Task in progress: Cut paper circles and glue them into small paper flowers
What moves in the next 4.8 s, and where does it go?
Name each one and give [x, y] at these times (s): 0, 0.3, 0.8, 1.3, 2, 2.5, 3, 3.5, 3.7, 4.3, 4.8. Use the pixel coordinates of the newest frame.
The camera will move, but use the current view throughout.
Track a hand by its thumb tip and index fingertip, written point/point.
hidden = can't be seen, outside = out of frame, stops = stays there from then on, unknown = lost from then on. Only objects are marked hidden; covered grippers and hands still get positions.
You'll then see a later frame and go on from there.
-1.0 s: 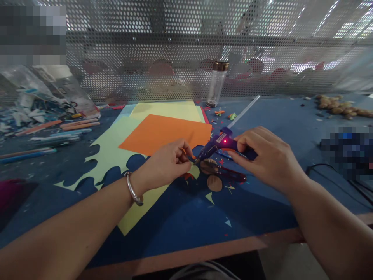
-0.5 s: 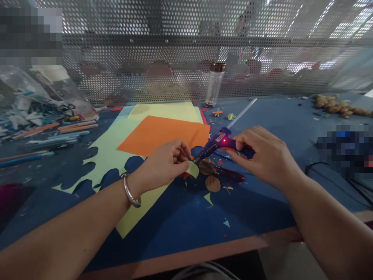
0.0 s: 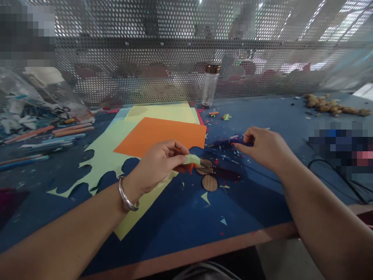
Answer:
blue hot glue gun: [234, 141] [228, 145] [234, 141] stops
green and orange paper petal: [191, 162] [192, 161] [202, 163] [203, 165] [207, 157] [209, 155] [204, 161] [214, 151] [201, 169] [194, 189] [194, 189]
small dark scissors: [223, 173] [223, 173] [223, 173] [223, 173] [223, 173] [223, 173] [223, 173] [223, 173] [223, 173] [223, 173] [214, 169]
wide yellow paper strip: [139, 212] [139, 212] [139, 212] [139, 212] [139, 212] [139, 212] [139, 212] [139, 212] [139, 212] [139, 212] [139, 202]
left hand: [192, 157]/[188, 157] [194, 159]/[189, 155] [199, 159]/[197, 164] [203, 166]/[195, 164] [196, 155]/[191, 152] [189, 161]/[193, 150] [201, 163]/[197, 154] [175, 150]/[181, 138] [173, 149]/[179, 144] [166, 168]/[154, 161] [167, 174]/[167, 161]
right hand: [236, 145]/[247, 145] [220, 152]/[226, 150] [212, 162]/[212, 167] [208, 164]/[208, 170] [211, 160]/[214, 166] [213, 157]/[217, 164] [211, 162]/[214, 168] [219, 154]/[223, 160] [208, 170]/[212, 175] [213, 173]/[216, 172] [216, 174]/[220, 175]

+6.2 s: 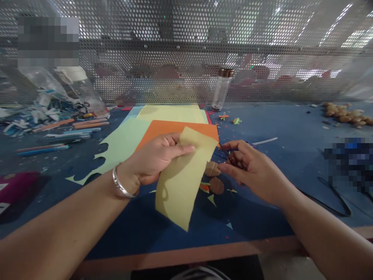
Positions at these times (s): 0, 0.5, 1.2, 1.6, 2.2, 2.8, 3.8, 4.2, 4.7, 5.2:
small dark scissors: [231, 160] [225, 161] [223, 153] [222, 155] [222, 156] [222, 156] [220, 157] stops
wide yellow paper strip: [184, 178] [188, 207] [185, 187] [187, 180] [186, 181] [187, 180] [189, 185] [189, 187] stops
left hand: [199, 152]/[201, 153] [209, 170]/[208, 167] [203, 163]/[202, 157] [207, 160]/[202, 158] [207, 161]/[203, 159] [209, 159]/[206, 160] [211, 159]/[208, 165] [212, 161]/[208, 166] [212, 164]/[209, 168] [211, 159]/[209, 167]
right hand: [219, 163]/[222, 152] [215, 166]/[216, 161] [216, 156]/[215, 154] [217, 160]/[215, 159] [216, 161]/[215, 163] [218, 161]/[217, 164] [217, 162]/[216, 167] stops

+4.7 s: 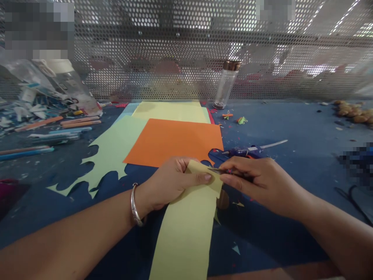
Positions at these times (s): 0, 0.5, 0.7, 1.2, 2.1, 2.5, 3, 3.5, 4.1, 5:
small dark scissors: [225, 171] [225, 171] [226, 170] [226, 170] [225, 173] [225, 175] [225, 176] [224, 177] [223, 179] [223, 180]
wide yellow paper strip: [187, 222] [189, 223] [188, 221] [193, 221] [198, 228] [198, 229] [197, 229] [195, 231] [193, 233] [191, 241]
left hand: [216, 178]/[213, 182] [215, 172]/[212, 181] [213, 170]/[212, 180] [215, 171]/[216, 181] [221, 179]/[218, 188] [222, 181]/[217, 190] [223, 183]/[219, 192] [222, 185]/[212, 198] [223, 189]/[218, 199] [228, 199]/[211, 207]
right hand: [220, 177]/[218, 180] [220, 178]/[219, 180] [221, 176]/[219, 179] [223, 176]/[221, 179] [221, 179]/[217, 182] [221, 181]/[218, 184] [220, 182]/[219, 184] [221, 183]/[218, 185] [220, 185]/[216, 184] [220, 188]/[220, 190]

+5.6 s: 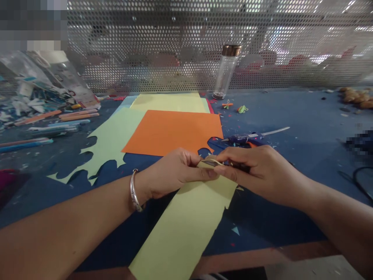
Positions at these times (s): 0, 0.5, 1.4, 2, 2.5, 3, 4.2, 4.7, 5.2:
small dark scissors: [221, 163] [225, 161] [231, 158] [229, 168] hidden hidden hidden hidden [234, 181]
wide yellow paper strip: [185, 218] [172, 208] [155, 209] stops
thin yellow paper sliver: [212, 161] [204, 158] [213, 160] [215, 160] [210, 166] [216, 166] [215, 170] [214, 169] [213, 165]
left hand: [228, 181]/[211, 184] [207, 163]/[199, 168] [202, 179]/[208, 180] [207, 158]/[206, 158] [208, 166]/[209, 168] [222, 164]/[214, 180] [211, 183]/[216, 182] [217, 180]/[215, 178] [215, 171]/[211, 178]
right hand: [217, 170]/[217, 172] [217, 167]/[215, 166] [218, 163]/[222, 161] [224, 173]/[234, 169] unknown

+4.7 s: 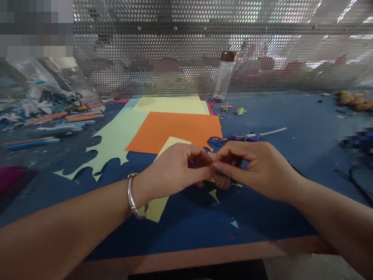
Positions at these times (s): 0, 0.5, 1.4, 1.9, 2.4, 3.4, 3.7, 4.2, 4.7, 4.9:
thin yellow paper sliver: [213, 163] [212, 159] [212, 165] [212, 173] [212, 175] [212, 170] [213, 170] [214, 169] [214, 168] [214, 165]
left hand: [216, 174]/[214, 172] [214, 166]/[211, 172] [216, 165]/[211, 174] [218, 168]/[213, 178] [221, 172]/[211, 183] [210, 177]/[214, 176] [220, 179]/[209, 182] [208, 175]/[203, 183] [214, 171]/[220, 153] [214, 168]/[213, 151]
right hand: [214, 167]/[213, 169] [216, 160]/[219, 164] [215, 166]/[216, 170] [212, 170]/[217, 168] [213, 175]/[217, 168] [215, 173]/[221, 170] [215, 174]/[222, 170] [215, 170]/[224, 170] [212, 173]/[221, 172] [214, 166]/[221, 167]

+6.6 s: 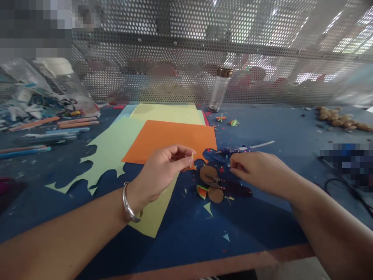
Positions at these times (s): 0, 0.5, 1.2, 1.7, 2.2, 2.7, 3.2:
small dark scissors: [230, 187] [230, 187] [230, 187] [223, 183] [220, 182] stops
thin yellow paper sliver: [193, 156] [187, 152] [194, 171] [194, 179] [191, 182] [194, 181] [193, 184]
left hand: [196, 157]/[193, 157] [192, 154]/[189, 154] [200, 162]/[197, 168] [207, 168]/[197, 176] [204, 177]/[200, 176] [203, 180]/[200, 173] [201, 179]/[200, 171]
right hand: [237, 169]/[238, 172] [246, 175]/[249, 175] [235, 183]/[239, 184] [233, 187]/[239, 188] [231, 188]/[236, 190] [224, 187]/[233, 195] [224, 187]/[235, 194]

